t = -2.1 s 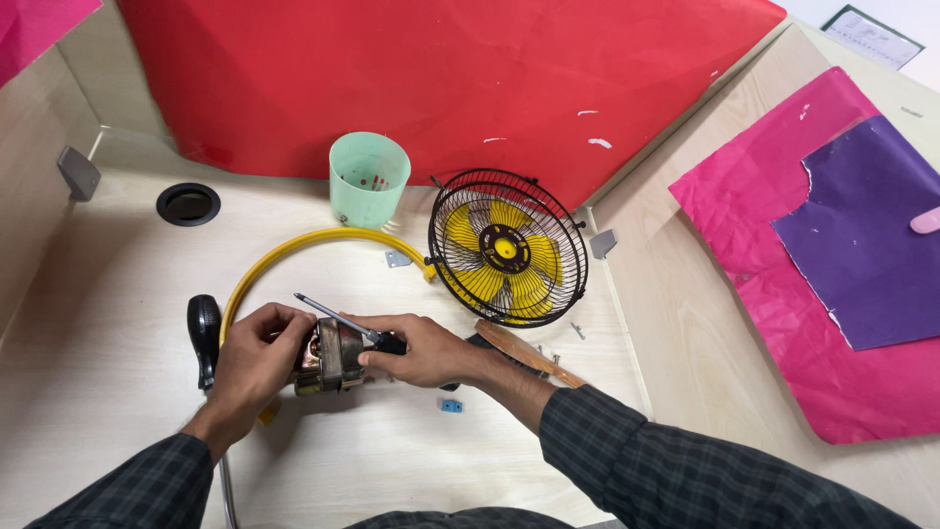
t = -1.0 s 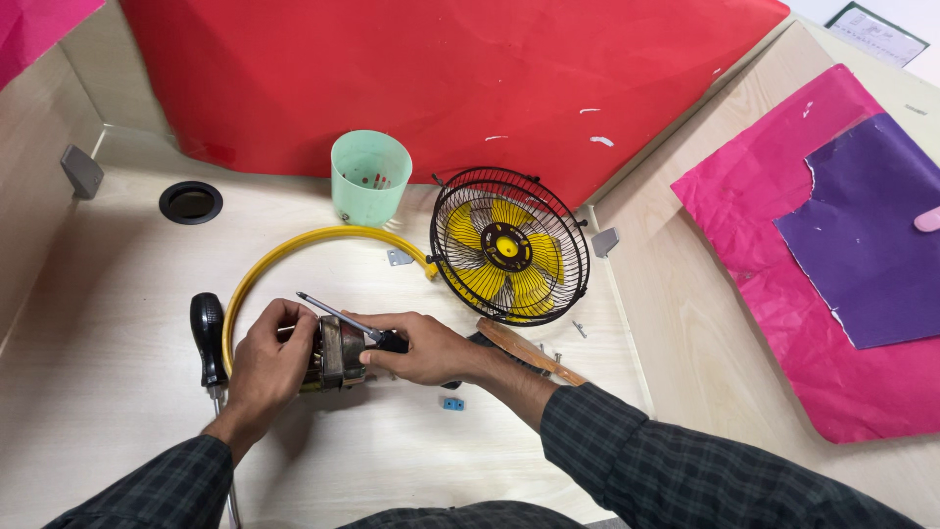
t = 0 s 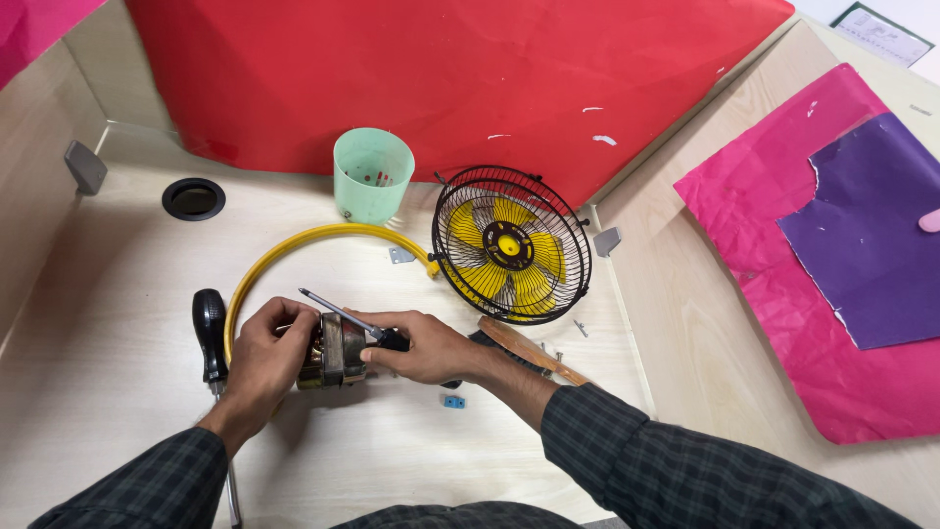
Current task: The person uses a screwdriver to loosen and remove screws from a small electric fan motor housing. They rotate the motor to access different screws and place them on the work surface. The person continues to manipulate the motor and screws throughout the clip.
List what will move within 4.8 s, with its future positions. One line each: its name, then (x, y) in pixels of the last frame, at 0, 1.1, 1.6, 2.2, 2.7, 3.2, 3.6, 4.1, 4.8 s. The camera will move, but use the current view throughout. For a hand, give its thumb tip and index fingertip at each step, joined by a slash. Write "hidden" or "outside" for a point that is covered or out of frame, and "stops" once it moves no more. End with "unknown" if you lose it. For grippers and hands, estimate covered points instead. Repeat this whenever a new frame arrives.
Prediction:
metal fan motor: (332, 351) (330, 351) (329, 351) (326, 349) (328, 351) (327, 340) (308, 330) stops
black-handled Phillips screwdriver: (382, 335) (380, 336) (380, 336) (377, 337) (379, 339) (414, 317) (411, 316) (386, 313) (423, 323)
small metal nut: hidden hidden hidden hidden hidden (355, 309) (355, 309) (370, 330) (389, 360)
left hand: (309, 312)/(316, 321) (311, 313)/(311, 319) (308, 316)/(316, 322) (306, 306)/(304, 319) (312, 311)/(303, 317) (367, 384)/(303, 295) (339, 377)/(286, 281) (344, 375)/(288, 286) (346, 356)/(288, 291)
right hand: (363, 358)/(343, 312) (362, 360)/(342, 312) (359, 359)/(340, 311) (360, 361)/(341, 312) (360, 360)/(343, 312) (392, 347)/(391, 325) (406, 341)/(394, 326) (389, 336)/(381, 316) (413, 346)/(411, 327)

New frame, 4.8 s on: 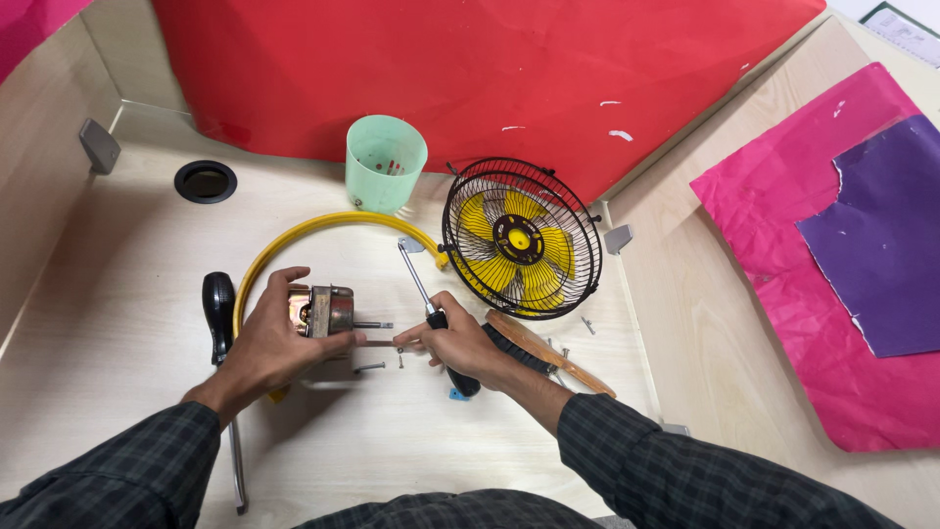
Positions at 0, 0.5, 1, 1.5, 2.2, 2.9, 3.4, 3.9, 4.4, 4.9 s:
metal fan motor: (320, 313) (323, 322) (330, 330) (332, 335) (331, 335) (329, 331) (327, 331) (327, 333) (320, 330) (309, 308)
black-handled Phillips screwdriver: (435, 314) (407, 280) (391, 273) (375, 276) (410, 271) (427, 314) (434, 312) (424, 296) (389, 307) (403, 273)
long silver screw: hidden hidden (337, 294) (332, 295) (347, 299) (389, 353) stops
left hand: (357, 344)/(302, 277) (311, 299)/(309, 295) (317, 298)/(314, 302) (328, 300)/(329, 294) (348, 308)/(338, 297) (348, 304)/(339, 299) (348, 305)/(337, 299) (292, 286)/(294, 295) (336, 307)/(305, 293) (306, 285)/(273, 286)
right hand: (423, 337)/(422, 318) (372, 296)/(392, 281) (350, 298)/(376, 274) (345, 296)/(364, 278) (371, 294)/(397, 270) (403, 337)/(413, 318) (405, 331)/(416, 315) (381, 306)/(404, 299) (343, 367)/(377, 314) (372, 285)/(390, 273)

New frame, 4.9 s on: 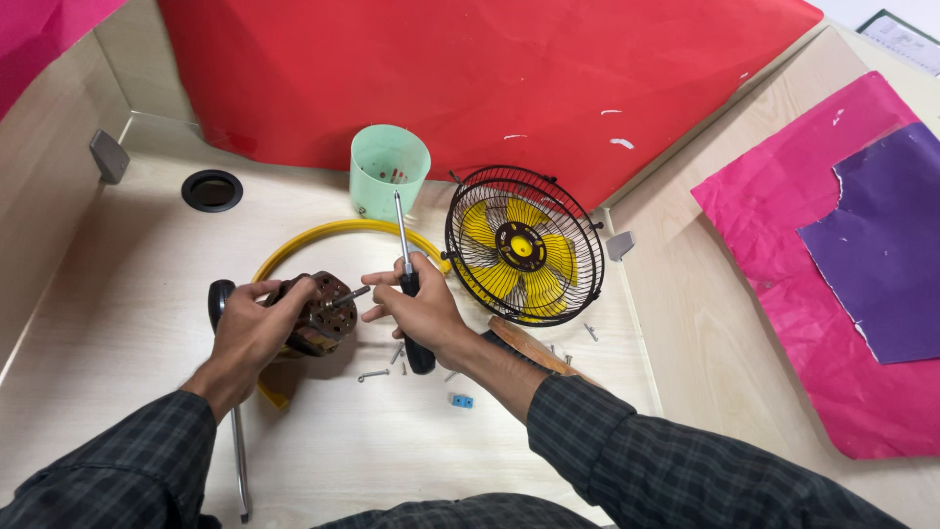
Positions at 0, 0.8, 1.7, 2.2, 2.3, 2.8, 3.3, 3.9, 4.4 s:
metal fan motor: (316, 314) (338, 332) (354, 330) (354, 311) stops
black-handled Phillips screwdriver: (408, 279) (405, 324) (412, 323) (421, 310) (420, 310) (424, 310) (439, 310) (447, 321) (414, 297)
left hand: (313, 291)/(280, 293) (309, 292)/(329, 318) (330, 290)/(340, 311) (345, 298)/(341, 282) (343, 303)/(335, 281) (345, 307)/(320, 294) (338, 302)/(322, 320) (336, 301)/(329, 332) (336, 298)/(333, 331)
right hand: (378, 290)/(395, 279) (372, 291)/(370, 317) (381, 290)/(376, 328) (382, 298)/(402, 303) (381, 298)/(400, 305) (385, 307)/(406, 305) (403, 307)/(415, 307) (465, 335)/(451, 313) (434, 303)/(439, 280)

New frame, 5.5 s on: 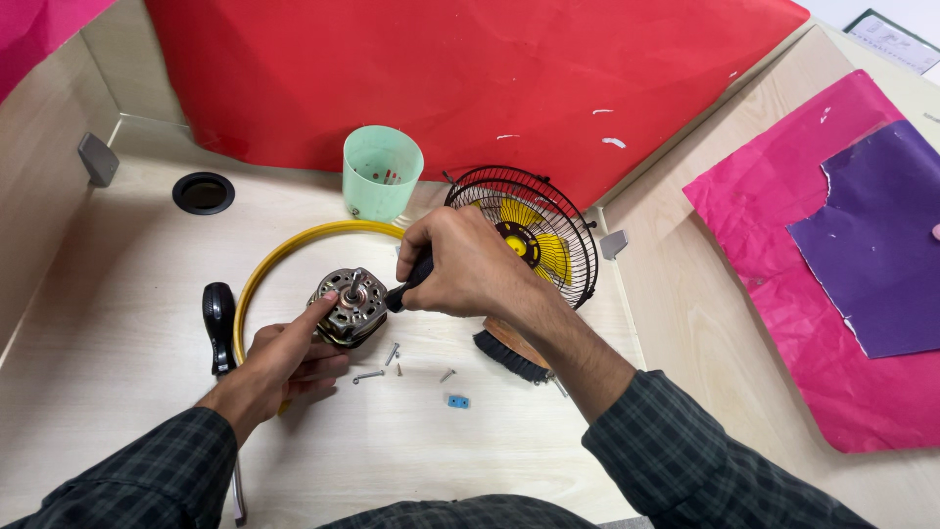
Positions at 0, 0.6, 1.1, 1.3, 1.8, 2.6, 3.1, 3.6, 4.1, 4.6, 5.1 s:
black-handled Phillips screwdriver: (397, 298) (379, 313) (398, 301) (398, 302) (395, 307) (377, 281) (370, 280) (371, 275) (379, 277) (380, 283) (381, 290)
right hand: (410, 302)/(411, 280) (398, 320)/(396, 298) (418, 303)/(416, 284) (418, 304)/(416, 285) (419, 307)/(407, 296) (377, 288)/(359, 226) (370, 282)/(361, 218) (352, 288)/(352, 234) (357, 292)/(357, 247) (363, 291)/(358, 258) (388, 289)/(381, 258)

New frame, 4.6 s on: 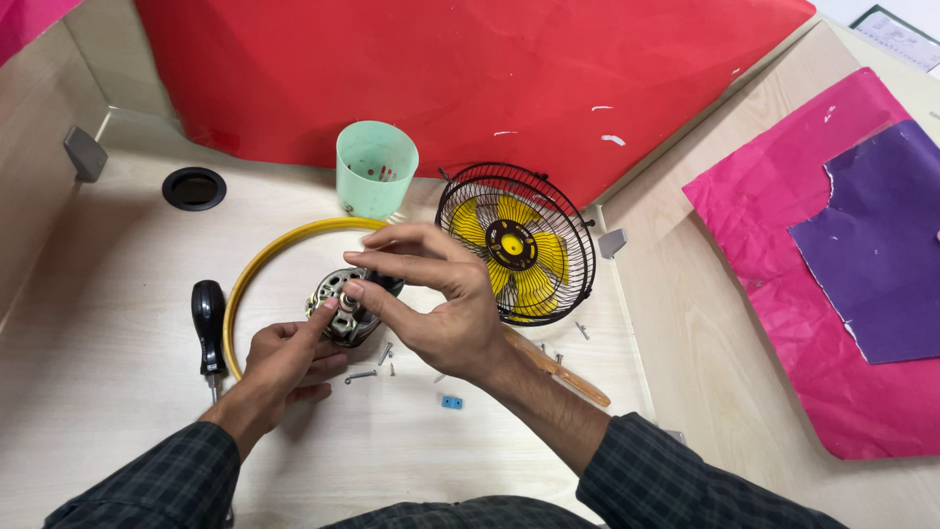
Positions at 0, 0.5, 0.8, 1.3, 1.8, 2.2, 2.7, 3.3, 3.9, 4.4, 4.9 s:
black-handled Phillips screwdriver: (376, 289) (377, 296) (384, 290) (389, 298) (391, 299) (393, 299) (396, 299) (394, 302) (390, 303) stops
right hand: (358, 298)/(353, 263) (384, 295)/(377, 263) (368, 293)/(409, 292) (369, 300)/(424, 291) (388, 283)/(437, 287) (386, 278)/(445, 295) (385, 272)/(443, 291) (389, 267)/(452, 291) (383, 268)/(443, 293) stops

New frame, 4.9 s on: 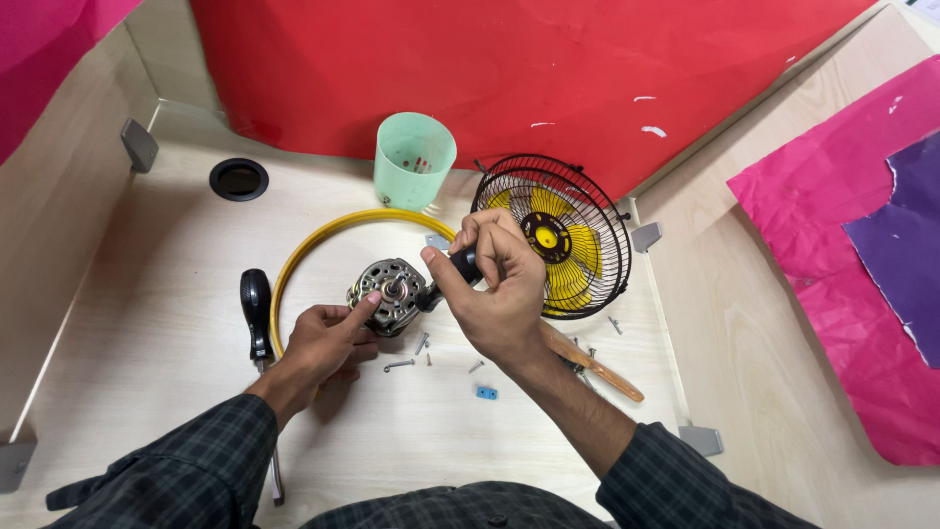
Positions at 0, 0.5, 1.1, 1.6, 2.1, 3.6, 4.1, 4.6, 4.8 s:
black-handled Phillips screwdriver: (430, 295) (426, 295) (420, 295) (419, 293) (409, 295) (403, 286) (406, 280) (440, 294) (440, 324)
long silver screw: hidden hidden hidden hidden hidden hidden hidden (398, 317) (405, 349)
left hand: (376, 299)/(358, 320) (376, 301)/(355, 320) (376, 298)/(367, 325) (379, 306)/(368, 329) (373, 308)/(350, 323) (370, 303)/(347, 318) (369, 304)/(348, 320) (372, 318)/(382, 324) (378, 348)/(388, 331)
right hand: (428, 257)/(486, 281) (418, 255)/(480, 280) (414, 254)/(477, 280) (411, 252)/(471, 277) (398, 259)/(454, 281) (401, 275)/(408, 233) (394, 279)/(404, 225) (408, 316)/(416, 310) (406, 345)/(418, 331)

